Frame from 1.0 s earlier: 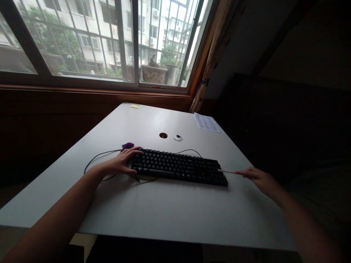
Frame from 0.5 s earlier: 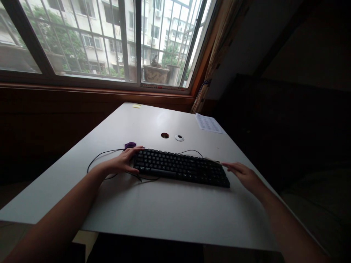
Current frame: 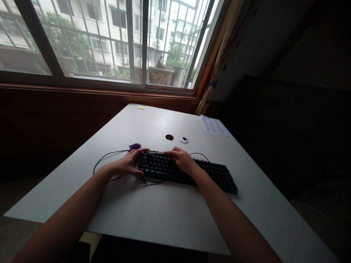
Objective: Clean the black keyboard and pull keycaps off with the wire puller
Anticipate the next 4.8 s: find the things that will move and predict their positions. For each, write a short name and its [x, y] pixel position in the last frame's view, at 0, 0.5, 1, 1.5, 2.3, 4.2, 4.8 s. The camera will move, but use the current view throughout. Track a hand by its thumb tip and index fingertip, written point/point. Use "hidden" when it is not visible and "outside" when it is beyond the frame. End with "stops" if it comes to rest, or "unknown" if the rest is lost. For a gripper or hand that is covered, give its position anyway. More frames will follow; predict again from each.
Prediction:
thin long-handled brush: [161, 153] [173, 155] [212, 164] [255, 176] [157, 156] hidden [166, 163]
left hand: [142, 175]/[148, 149] [142, 174]/[148, 151] [142, 174]/[148, 152] [142, 174]/[148, 152] [142, 174]/[148, 151] [142, 174]/[148, 158] [142, 174]/[146, 158]
right hand: [172, 155]/[163, 153] [188, 159]/[175, 156] [227, 170]/[214, 165] [271, 184]/[260, 179] [169, 159]/[159, 155] unknown

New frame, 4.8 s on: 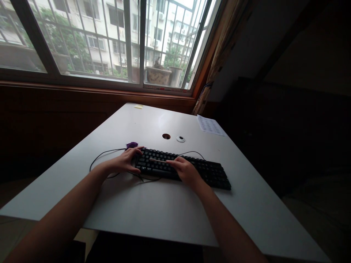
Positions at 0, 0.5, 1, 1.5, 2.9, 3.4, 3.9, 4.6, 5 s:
thin long-handled brush: [163, 161] [164, 161] [206, 170] [244, 180] [176, 167] [219, 177] [247, 183] [164, 166] [153, 167]
right hand: [174, 165]/[167, 162] [181, 164]/[167, 161] [224, 175]/[210, 170] [260, 186]/[251, 182] [194, 172]/[180, 167] [237, 184]/[224, 178] [262, 188]/[256, 185] [175, 169]/[167, 166] [169, 169]/[157, 166]

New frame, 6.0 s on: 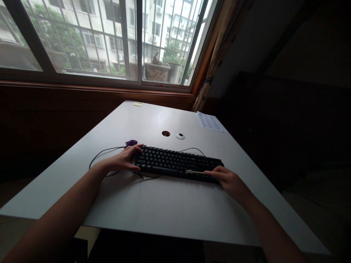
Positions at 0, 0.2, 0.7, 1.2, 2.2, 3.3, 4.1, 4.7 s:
thin long-handled brush: [201, 172] [209, 174] [230, 178] [246, 183] [161, 173] [222, 169] [200, 157] [176, 146]
right hand: [216, 176]/[205, 172] [223, 178]/[213, 174] [242, 183]/[235, 179] [259, 185]/[252, 185] [177, 177]/[165, 172] [230, 177]/[225, 173] [210, 162]/[207, 162] [183, 147]/[180, 146]

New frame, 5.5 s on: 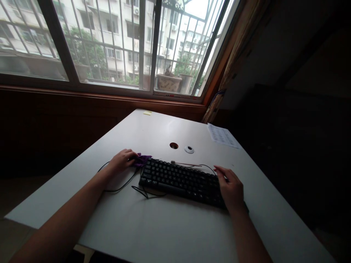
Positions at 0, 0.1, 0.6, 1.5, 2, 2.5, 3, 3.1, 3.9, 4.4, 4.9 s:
small purple cloth: [142, 160] [142, 158] [155, 164] [183, 175] [156, 161] [148, 167] [155, 166] [162, 164] [161, 167] [145, 178] [163, 168]
left hand: [135, 160]/[139, 158] [135, 158]/[138, 156] [150, 165]/[147, 162] [141, 187]/[151, 157] [141, 190]/[151, 156] [142, 189]/[150, 154] [142, 189]/[151, 155] [141, 189]/[151, 155] [142, 189]/[152, 156] [141, 186]/[152, 156] [141, 189]/[152, 157]
right hand: [219, 171]/[214, 167] [218, 172]/[214, 168] [184, 182]/[180, 173] [183, 181]/[180, 175] [158, 166]/[153, 160] [149, 176]/[144, 177] [158, 175]/[153, 171] [165, 170]/[160, 167] [160, 175]/[156, 173] [145, 184]/[141, 184] [163, 173]/[159, 172]

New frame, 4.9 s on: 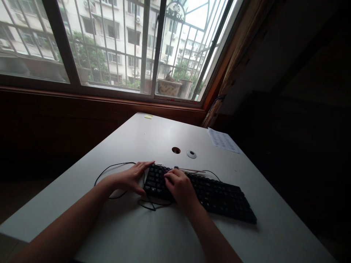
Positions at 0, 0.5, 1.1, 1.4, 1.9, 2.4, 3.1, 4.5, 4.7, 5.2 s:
small purple cloth: [167, 174] [178, 185] [187, 189] [159, 184] [194, 192] [209, 187] [185, 179] [185, 192] [192, 195] [189, 180]
right hand: [167, 179]/[163, 178] [184, 195]/[177, 192] [188, 194]/[184, 188] [160, 193]/[155, 186] [198, 204]/[190, 197] [213, 194]/[209, 183] [190, 188]/[182, 184] [192, 207]/[182, 199] [199, 210]/[190, 202] [191, 183]/[187, 171]

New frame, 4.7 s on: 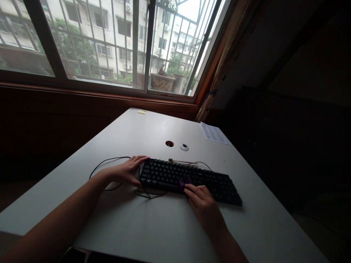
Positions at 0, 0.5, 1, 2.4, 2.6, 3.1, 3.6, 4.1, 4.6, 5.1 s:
small purple cloth: [184, 183] [181, 169] [151, 155] [147, 155] [147, 154] [152, 156] [154, 156] [157, 155] [154, 155] hidden
left hand: [140, 187]/[151, 159] [140, 186]/[149, 157] [140, 184]/[149, 158] [138, 188]/[147, 160] [138, 188]/[148, 160] [138, 187]/[149, 159] [139, 187]/[148, 159] [139, 185]/[148, 156] [140, 189]/[150, 157] [140, 184]/[145, 168]
right hand: [191, 196]/[182, 189] [183, 172]/[179, 162] [151, 157]/[147, 154] [149, 156]/[148, 156] [151, 154]/[149, 155] [155, 158]/[153, 158] [157, 157]/[156, 158] [158, 155]/[160, 156] [152, 155]/[158, 161] [156, 150]/[163, 159]

